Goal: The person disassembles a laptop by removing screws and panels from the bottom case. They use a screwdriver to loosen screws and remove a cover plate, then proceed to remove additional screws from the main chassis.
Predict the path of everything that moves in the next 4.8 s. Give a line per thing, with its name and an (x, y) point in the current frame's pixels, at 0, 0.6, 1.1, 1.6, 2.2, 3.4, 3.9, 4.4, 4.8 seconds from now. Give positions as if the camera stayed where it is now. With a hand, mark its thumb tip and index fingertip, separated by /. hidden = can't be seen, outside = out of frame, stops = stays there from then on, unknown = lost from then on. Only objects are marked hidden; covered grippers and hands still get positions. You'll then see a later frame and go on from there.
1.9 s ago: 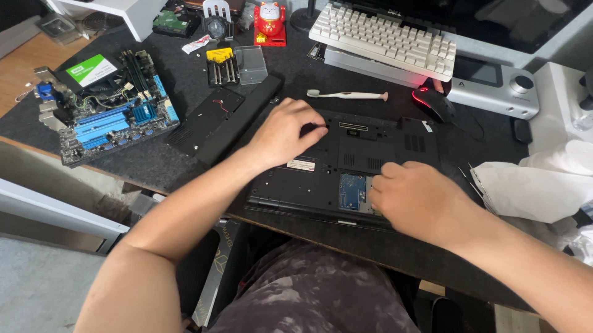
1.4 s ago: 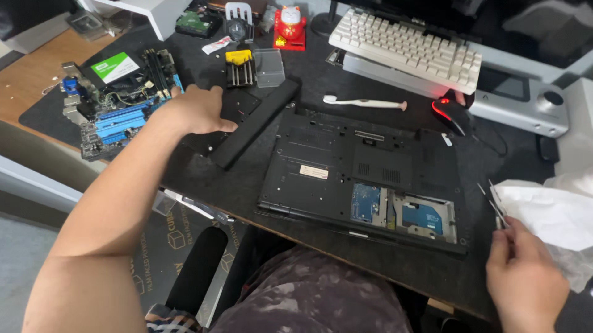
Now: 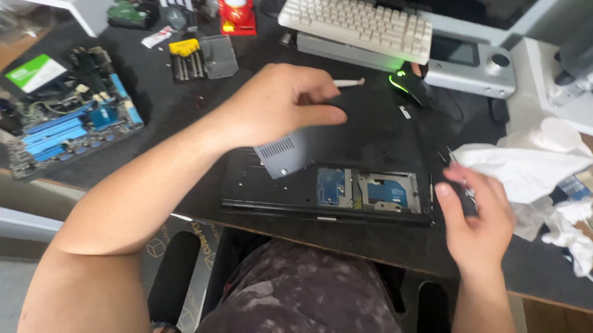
black laptop cover plate: (310, 141) (400, 147) (503, 191) (476, 181) (467, 185) (464, 183) stops
coin cell battery with red wire: hidden hidden (203, 107) (210, 88) (330, 178) (334, 170) (331, 164) (290, 151) (285, 168)
left hand: (344, 118)/(332, 112) (356, 105)/(329, 106) (192, 111)/(207, 104) (205, 83)/(206, 79) (327, 169)/(325, 169) (331, 160)/(334, 159) (327, 155)/(329, 153) (287, 147)/(287, 144) (279, 161)/(280, 159)
right hand: (445, 184)/(451, 171) (462, 157)/(486, 120) (541, 217)/(572, 213) (501, 212)/(531, 206) (495, 211)/(526, 202) (489, 210)/(513, 202) (483, 211)/(513, 200) (485, 206)/(508, 185) (460, 214)/(489, 189)

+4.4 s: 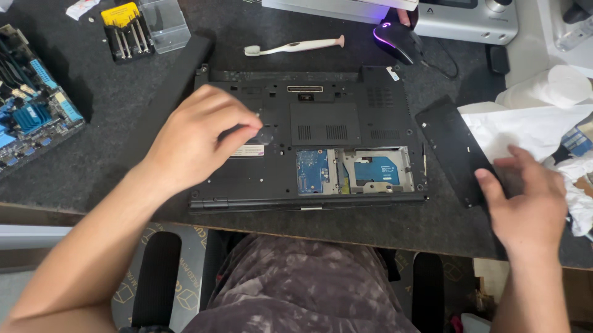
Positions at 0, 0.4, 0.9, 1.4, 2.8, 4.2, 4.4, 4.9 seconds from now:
black laptop cover plate: (461, 153) (459, 151) (448, 151) (438, 171) (360, 164) (352, 169) (352, 169) (340, 167)
coin cell battery with red wire: (262, 137) (259, 157) (310, 113) (267, 150) (275, 173) (194, 113) (192, 112) (187, 109)
small metal precision screwdriver: (424, 163) (424, 163) (424, 163) hidden hidden (428, 163) (437, 183) (445, 218)
left hand: (258, 132)/(257, 129) (249, 151)/(250, 149) (305, 132)/(304, 131) (256, 146)/(256, 144) (265, 167)/(266, 167) (177, 114)/(183, 100) (195, 132)/(214, 107) (413, 247)/(403, 168)
right hand: (485, 173)/(511, 147) (458, 185)/(490, 154) (444, 189)/(478, 156) (466, 213)/(469, 156) (385, 193)/(374, 164) (409, 209)/(424, 182) (422, 221)/(437, 197) (440, 249)/(445, 232)

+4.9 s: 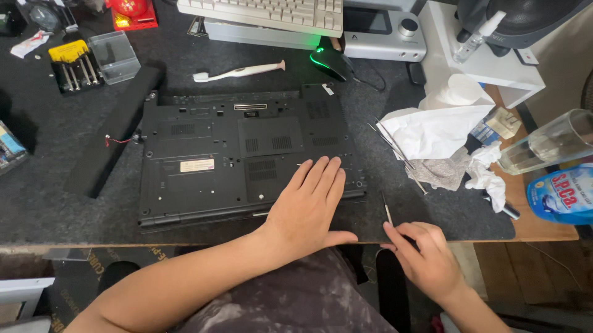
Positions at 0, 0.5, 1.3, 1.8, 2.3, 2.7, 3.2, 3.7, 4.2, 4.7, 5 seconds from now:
small metal precision screwdriver: (387, 213) (383, 141) (370, 131) (368, 132) (363, 131) (350, 142) (344, 142) (350, 153) (356, 164) (362, 176) (362, 175)
left hand: (359, 241)/(341, 171) (333, 239)/(346, 172) stops
right hand: (388, 242)/(387, 225) (412, 116)/(399, 130) (377, 116)/(372, 127) (375, 120)/(370, 130) (361, 117)/(366, 127) (355, 131)/(367, 127) (338, 137)/(363, 135) (349, 149)/(357, 143) (352, 140)/(369, 138) (368, 167)/(382, 171) (370, 168)/(380, 171)

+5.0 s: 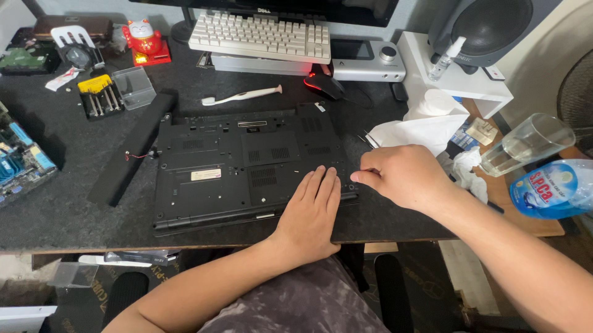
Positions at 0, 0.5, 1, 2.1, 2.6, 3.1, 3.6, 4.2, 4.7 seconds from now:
left hand: (333, 245)/(336, 180) (333, 246)/(336, 181) (340, 240)/(338, 181) (339, 242)/(339, 180) (343, 245)/(341, 179) (341, 243)/(340, 178) (342, 244)/(339, 179) (335, 241)/(336, 178) (349, 239)/(338, 181)
right hand: (359, 174)/(369, 176) (352, 177)/(362, 177) (344, 174)/(373, 176) (366, 166)/(369, 169) (361, 166)/(365, 173) (358, 168)/(364, 175) (370, 177)/(371, 180) (359, 172)/(360, 173) (353, 178)/(371, 174)

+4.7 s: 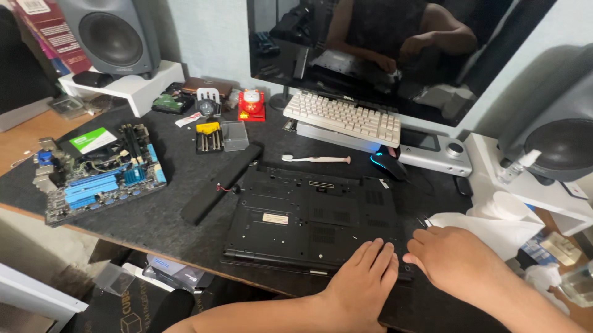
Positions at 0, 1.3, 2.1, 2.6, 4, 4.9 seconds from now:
left hand: (397, 324)/(395, 257) (385, 329)/(399, 260) (382, 328)/(398, 258) (341, 323)/(340, 239) (329, 318)/(341, 240) (330, 320)/(340, 241)
right hand: (408, 259)/(428, 260) (410, 260)/(419, 260) (406, 257)/(414, 255) (357, 223)/(368, 221) (349, 223)/(362, 222) (344, 228)/(363, 222)

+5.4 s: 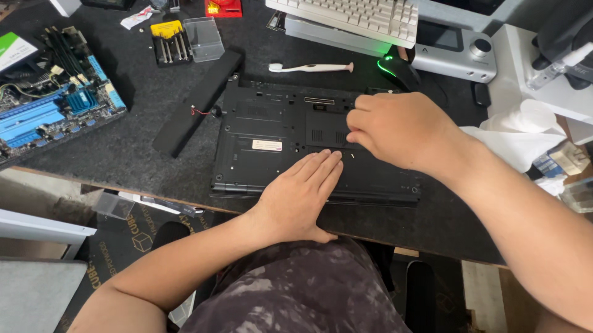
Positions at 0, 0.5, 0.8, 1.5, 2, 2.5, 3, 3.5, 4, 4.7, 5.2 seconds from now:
small metal precision screwdriver: hidden hidden hidden hidden hidden (356, 181) (353, 182) (351, 185) (348, 183) (349, 185) (353, 166)
left hand: (331, 241)/(339, 166) (331, 241)/(339, 166) (332, 241)/(339, 166) (331, 242)/(339, 167) (331, 241)/(338, 167) (338, 239)/(340, 181) stops
right hand: (352, 137)/(362, 130) (354, 143)/(362, 139) (354, 145)/(360, 140) (353, 144)/(360, 135) (344, 146)/(348, 136) (363, 173)/(378, 175) (360, 174)/(375, 176) (359, 178)/(374, 181) (362, 177)/(367, 179) (373, 180)/(364, 179) (370, 159)/(376, 178)

